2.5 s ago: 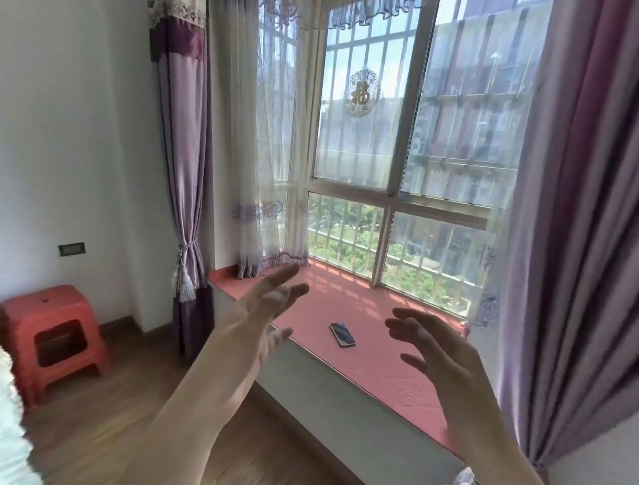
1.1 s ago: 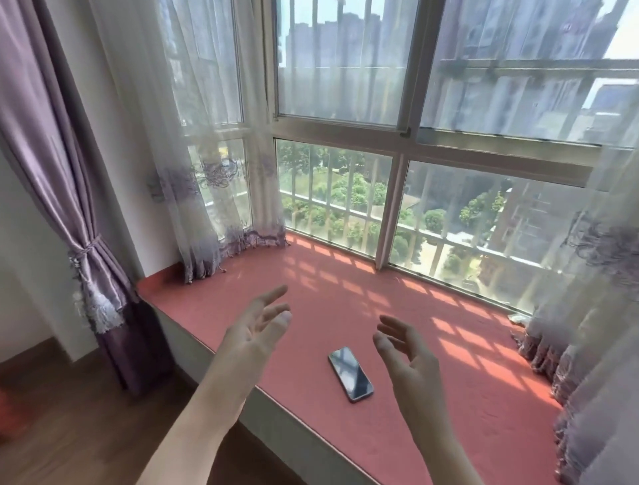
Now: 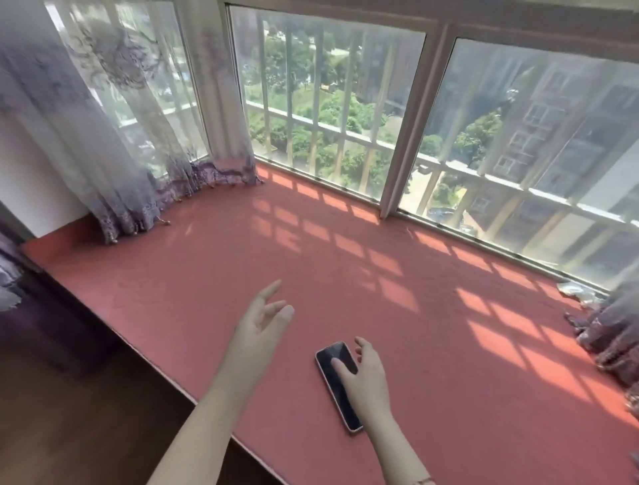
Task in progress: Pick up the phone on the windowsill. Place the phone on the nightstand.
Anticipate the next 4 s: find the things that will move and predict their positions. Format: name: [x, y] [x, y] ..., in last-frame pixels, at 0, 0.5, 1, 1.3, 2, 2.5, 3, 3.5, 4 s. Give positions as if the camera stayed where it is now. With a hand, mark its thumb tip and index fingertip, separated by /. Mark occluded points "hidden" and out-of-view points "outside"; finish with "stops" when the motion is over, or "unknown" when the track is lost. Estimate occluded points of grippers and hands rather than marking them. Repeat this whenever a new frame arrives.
smartphone in a green case: [337, 385] [337, 385] [342, 376] [338, 349] outside hidden hidden hidden hidden
left hand: [292, 304]/[289, 276] [315, 335]/[309, 310] [322, 354]/[316, 330] [318, 321]/[313, 296] unknown
right hand: [334, 359]/[354, 336] [343, 384]/[363, 362] [329, 411]/[369, 375] [325, 385]/[359, 359] [228, 9]/outside unknown

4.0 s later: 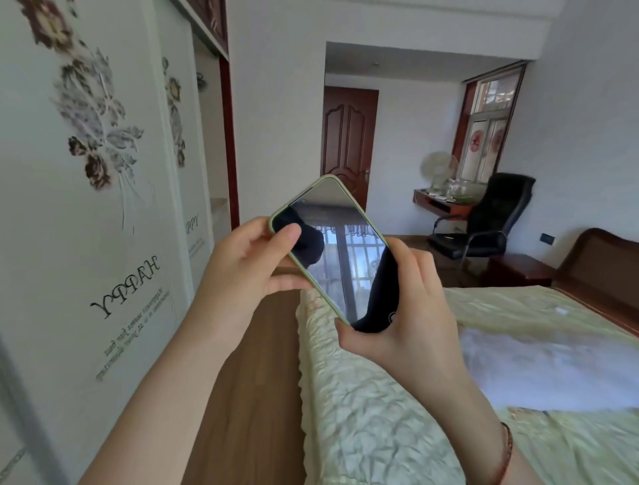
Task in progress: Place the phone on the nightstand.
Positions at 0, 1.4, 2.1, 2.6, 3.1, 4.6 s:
smartphone in a green case: [336, 254] [278, 156] [303, 150] [314, 150] [338, 157] [445, 163]
left hand: [299, 229]/[308, 227] [266, 148]/[269, 148] [293, 144]/[297, 144] [305, 145]/[309, 145] [332, 152]/[335, 153] [442, 159]/[444, 161]
right hand: [332, 329]/[370, 235] [276, 172]/[285, 150] [300, 161]/[307, 146] [308, 158]/[316, 146] [333, 164]/[341, 154] [439, 171]/[448, 161]

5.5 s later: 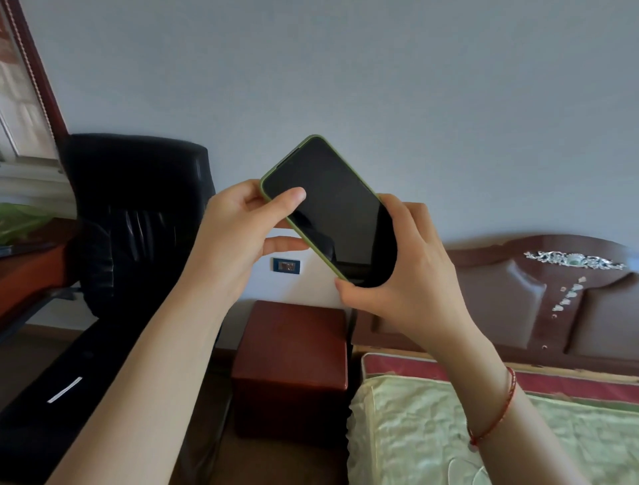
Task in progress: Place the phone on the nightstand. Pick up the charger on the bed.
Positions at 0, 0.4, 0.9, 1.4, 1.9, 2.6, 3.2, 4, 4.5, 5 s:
smartphone in a green case: [332, 211] [312, 211] [307, 257] [300, 320] [299, 342] [302, 345] stops
white charger with cable: [465, 472] [465, 472] [465, 472] [465, 472] [465, 472] [465, 472] [465, 472] [465, 472] [465, 472] [497, 459]
left hand: [300, 191]/[299, 195] [297, 202]/[295, 206] [297, 233]/[296, 230] [294, 300]/[297, 295] [288, 334]/[290, 328] [298, 326]/[299, 321] [341, 280]/[344, 273] [487, 356]/[496, 351] [512, 431]/[516, 426] [493, 478]/[479, 458]
right hand: [337, 281]/[365, 197] [312, 241]/[329, 204] [308, 275]/[319, 254] [301, 335]/[309, 317] [297, 353]/[308, 339] [296, 354]/[312, 335] [342, 284]/[349, 273] [512, 379]/[532, 373] [528, 439]/[546, 436] [511, 458]/[530, 458]

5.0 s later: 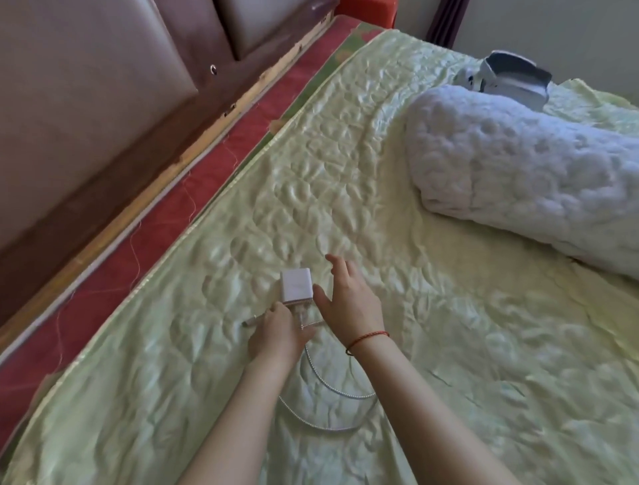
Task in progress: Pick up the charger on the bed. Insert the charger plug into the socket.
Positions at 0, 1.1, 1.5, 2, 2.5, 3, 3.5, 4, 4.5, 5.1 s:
white charger with cable: [297, 286] outside hidden hidden hidden hidden hidden hidden hidden hidden
left hand: [317, 323]/[283, 315] outside unknown
right hand: [314, 281]/[326, 250] outside unknown

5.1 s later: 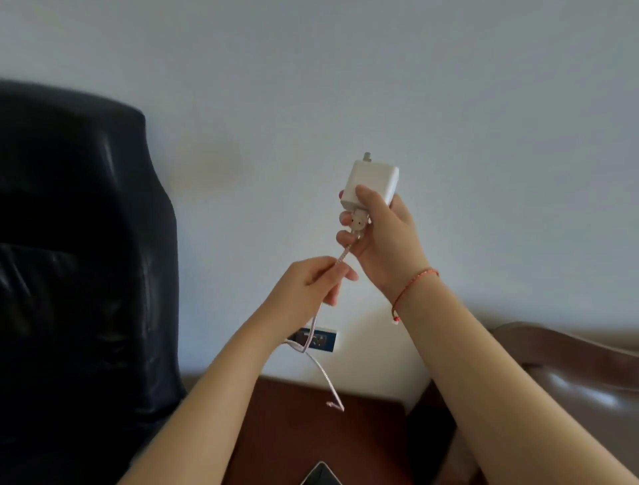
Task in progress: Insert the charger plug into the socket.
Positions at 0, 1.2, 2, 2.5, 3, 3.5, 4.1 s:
white charger with cable: [369, 186] outside outside outside outside outside outside
left hand: [343, 261]/[359, 280] [439, 165]/[437, 198] [450, 227]/[447, 239] [386, 205]/[376, 190] [427, 72]/[430, 49] [335, 157]/[354, 173] [496, 77]/[557, 65]
right hand: [353, 191]/[356, 186] outside unknown

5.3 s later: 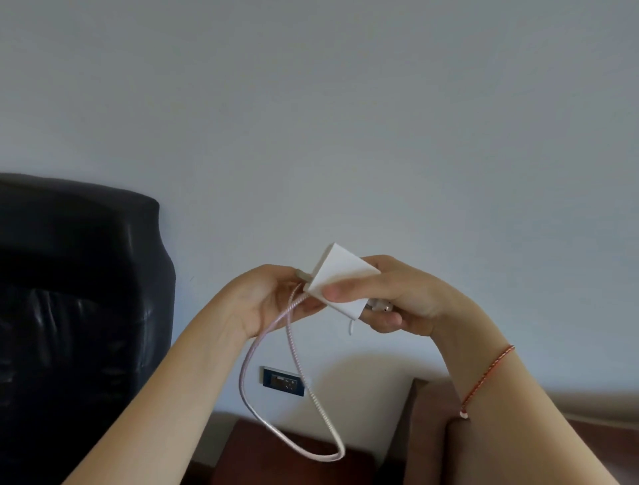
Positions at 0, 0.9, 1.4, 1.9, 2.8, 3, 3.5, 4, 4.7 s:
white charger with cable: [342, 280] [439, 210] [338, 294] [292, 388] [273, 414] [271, 416] [272, 413] [272, 403] [276, 394]
left hand: [308, 295]/[329, 287] [285, 288]/[297, 285] [241, 306]/[251, 304] [207, 357]/[213, 364] [232, 408]/[240, 398] [230, 414]/[241, 396] [226, 425]/[237, 405] [229, 413]/[240, 395] [233, 405]/[246, 389]
right hand: [324, 299]/[319, 305] [413, 209]/[408, 214] [321, 294]/[329, 296] [298, 391]/[304, 392] [283, 413]/[289, 411] [281, 412]/[286, 411] [281, 404]/[287, 405] [279, 397]/[286, 397] [285, 390]/[294, 390]

